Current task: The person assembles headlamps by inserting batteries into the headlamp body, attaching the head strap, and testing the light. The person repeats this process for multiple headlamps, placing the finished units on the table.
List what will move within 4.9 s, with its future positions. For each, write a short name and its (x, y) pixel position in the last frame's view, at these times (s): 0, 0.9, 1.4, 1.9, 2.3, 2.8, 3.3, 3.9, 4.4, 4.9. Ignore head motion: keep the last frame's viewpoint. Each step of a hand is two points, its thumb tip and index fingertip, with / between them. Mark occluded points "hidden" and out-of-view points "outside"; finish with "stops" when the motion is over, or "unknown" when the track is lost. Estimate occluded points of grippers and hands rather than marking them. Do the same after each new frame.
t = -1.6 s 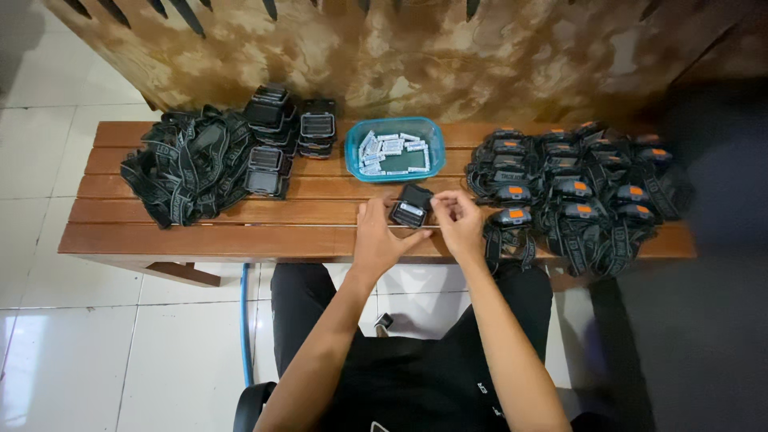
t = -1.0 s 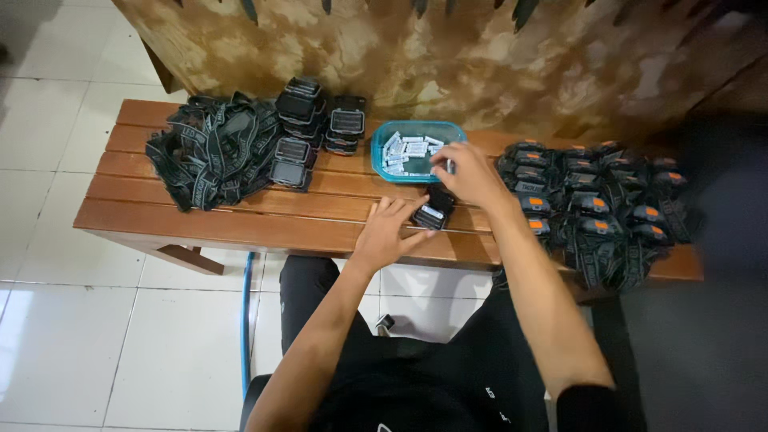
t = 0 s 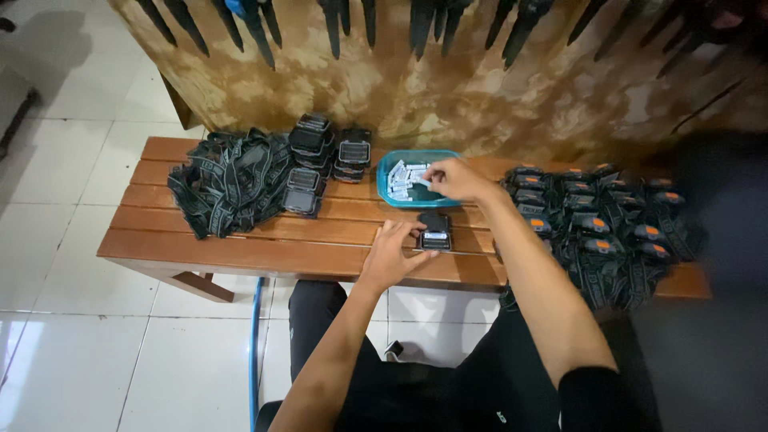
white AAA battery: (422, 181) (464, 225) (458, 231) (441, 238) stops
right hand: (429, 189)/(425, 183) (462, 234)/(468, 215) (452, 238)/(462, 226) (447, 242)/(446, 235) (449, 240)/(446, 233) (445, 242)/(445, 232) (445, 240)/(443, 235) (448, 242)/(445, 232) (453, 239)/(454, 232) (448, 242)/(449, 237)

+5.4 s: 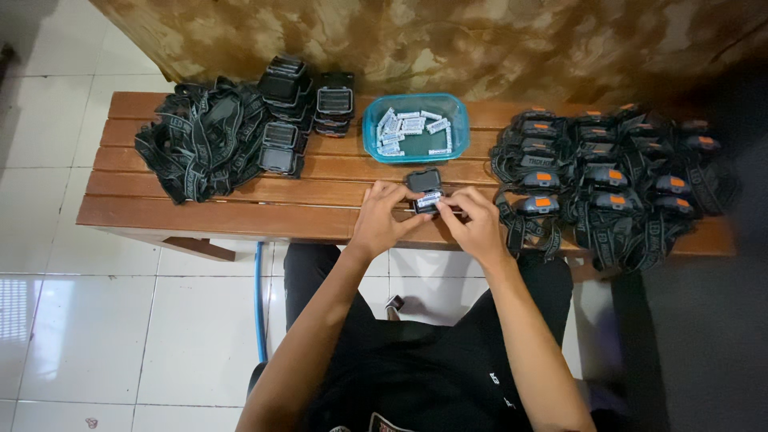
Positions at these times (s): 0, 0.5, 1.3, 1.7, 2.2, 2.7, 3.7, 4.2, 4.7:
black headlamp body with orange button: (426, 192) (429, 191) (421, 192) (411, 190) (413, 190) (391, 184) (395, 194) stops
white AAA battery: (428, 202) (431, 201) (423, 205) (418, 200) (420, 201) (403, 187) (407, 195) stops
white AAA battery: hidden hidden hidden hidden hidden (446, 164) (434, 192) (439, 194) (433, 202)
left hand: (426, 220)/(420, 200) (427, 220)/(424, 196) (420, 202)/(409, 200) (417, 201)/(402, 196) (416, 205)/(400, 195) (403, 191)/(387, 177) (405, 194)/(400, 176) stops
right hand: (441, 203)/(441, 203) (443, 204)/(446, 178) (428, 196)/(442, 173) (439, 148)/(441, 147) (399, 138)/(400, 131) (449, 175)/(449, 169) (441, 204)/(441, 196) (443, 200)/(442, 188) (432, 204)/(433, 192)

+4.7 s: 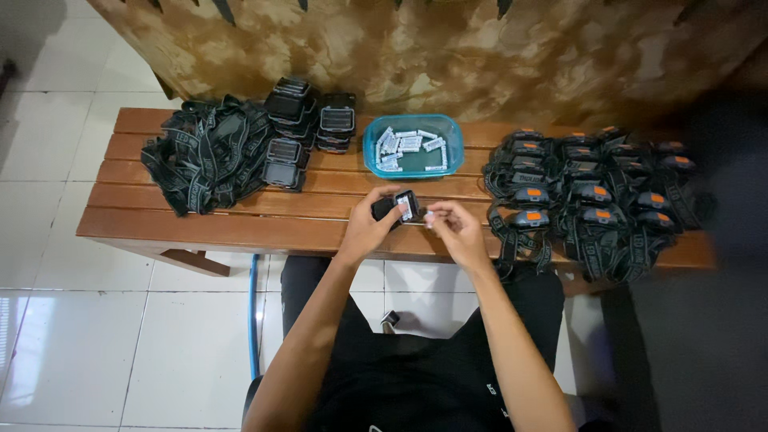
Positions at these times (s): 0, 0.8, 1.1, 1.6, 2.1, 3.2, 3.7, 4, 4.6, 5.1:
black headlamp body with orange button: (396, 209) (396, 216) (398, 218) (399, 216) (402, 217) (405, 218) (409, 214) stops
white AAA battery: (430, 216) (414, 216) (417, 216) (417, 213) (420, 216) (424, 217) (428, 210) (426, 211) (427, 209) hidden
left hand: (407, 209)/(401, 188) (407, 213)/(403, 201) (407, 214)/(406, 201) (406, 213)/(406, 199) (414, 220)/(410, 201) (408, 215)/(404, 203) (403, 207)/(406, 196) (411, 217)/(403, 202) (414, 224)/(403, 201) (422, 218)/(400, 200)
right hand: (428, 218)/(429, 207) (419, 227)/(415, 212) (419, 225)/(416, 209) (422, 227)/(432, 189) (413, 231)/(420, 202) (419, 224)/(417, 204) (420, 220)/(425, 194) (426, 219)/(432, 197) (425, 221)/(435, 204) (410, 240)/(428, 202)

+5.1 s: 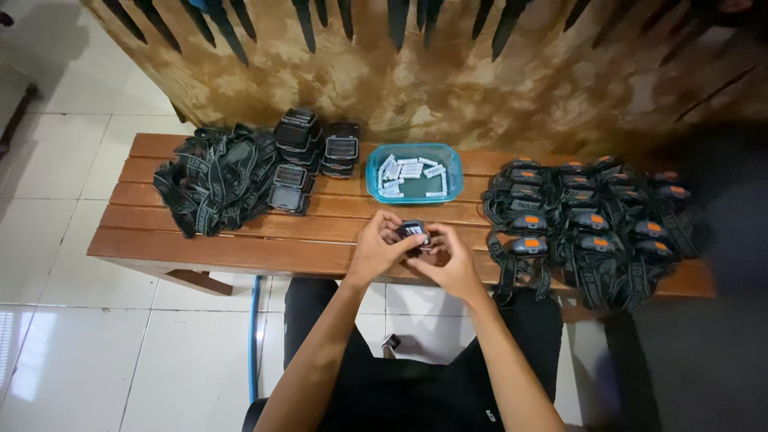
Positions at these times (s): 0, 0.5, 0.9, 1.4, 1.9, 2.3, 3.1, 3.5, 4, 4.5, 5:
black headlamp body with orange button: (413, 235) (422, 237) (424, 236) (428, 231) (426, 234) (426, 237) (429, 236) stops
left hand: (423, 241)/(401, 224) (419, 237)/(416, 219) (419, 237)/(417, 221) (413, 235)/(412, 221) (419, 244)/(415, 224) (419, 245)/(415, 229) (425, 252)/(422, 222) (429, 252)/(427, 229) stops
right hand: (411, 262)/(429, 226) (425, 244)/(429, 226) (426, 243)/(429, 228) (427, 241)/(437, 222) (428, 246)/(431, 228) (425, 246)/(428, 232) (432, 238)/(429, 227) stops

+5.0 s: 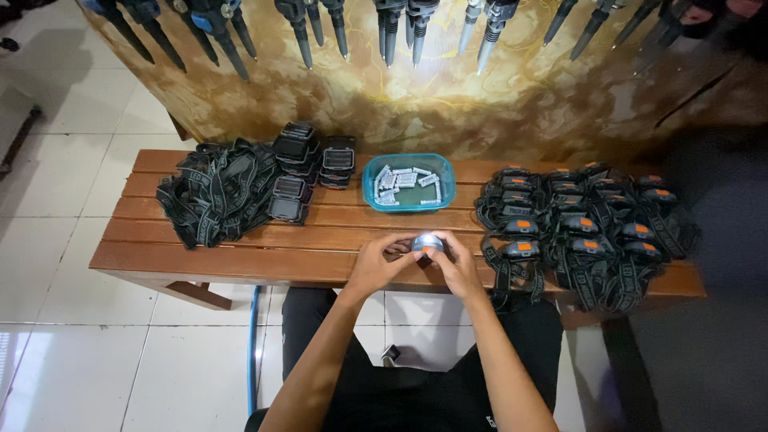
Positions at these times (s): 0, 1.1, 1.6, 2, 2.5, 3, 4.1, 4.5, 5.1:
left hand: (424, 258)/(420, 236) (422, 258)/(418, 238) (424, 258)/(419, 238) (424, 259)/(419, 237) (424, 259)/(419, 239) (422, 260)/(419, 238) (413, 244)/(412, 235) (415, 244)/(418, 231) (426, 264)/(423, 235)

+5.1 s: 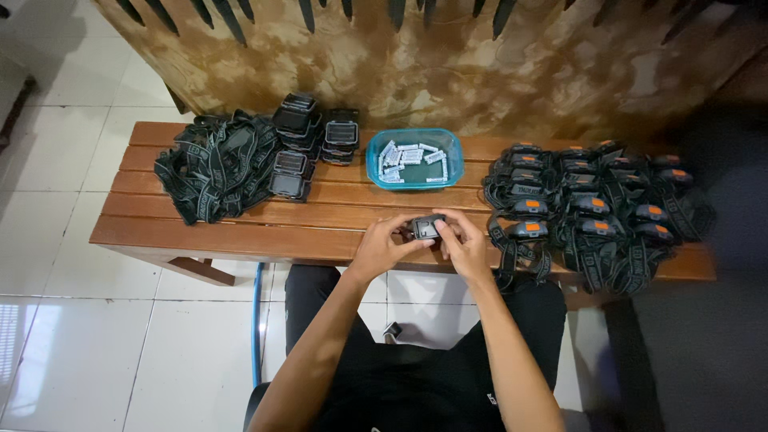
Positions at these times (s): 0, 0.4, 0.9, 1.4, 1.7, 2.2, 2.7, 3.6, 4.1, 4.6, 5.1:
black elastic head strap with grey lettering: hidden hidden hidden hidden (203, 167) (180, 126) (322, 236) (421, 246) (420, 255) (422, 278) (419, 271)
left hand: (430, 244)/(428, 215) (424, 236)/(418, 204) (417, 231)/(407, 202) (227, 165)/(215, 162) (218, 170)/(205, 167) (170, 79)/(177, 75) (332, 182)/(371, 150) (363, 247)/(359, 201) (360, 237)/(364, 218) (351, 275)/(355, 248) (342, 266)/(349, 242)
right hand: (438, 223)/(434, 210) (436, 224)/(438, 213) (432, 226)/(434, 211) (439, 224)/(440, 217) (439, 224)/(441, 216) (437, 225)/(436, 221) (439, 216)/(451, 184) (505, 256)/(490, 222) (483, 278)/(492, 234) (492, 294)/(499, 251) (495, 285)/(501, 250)

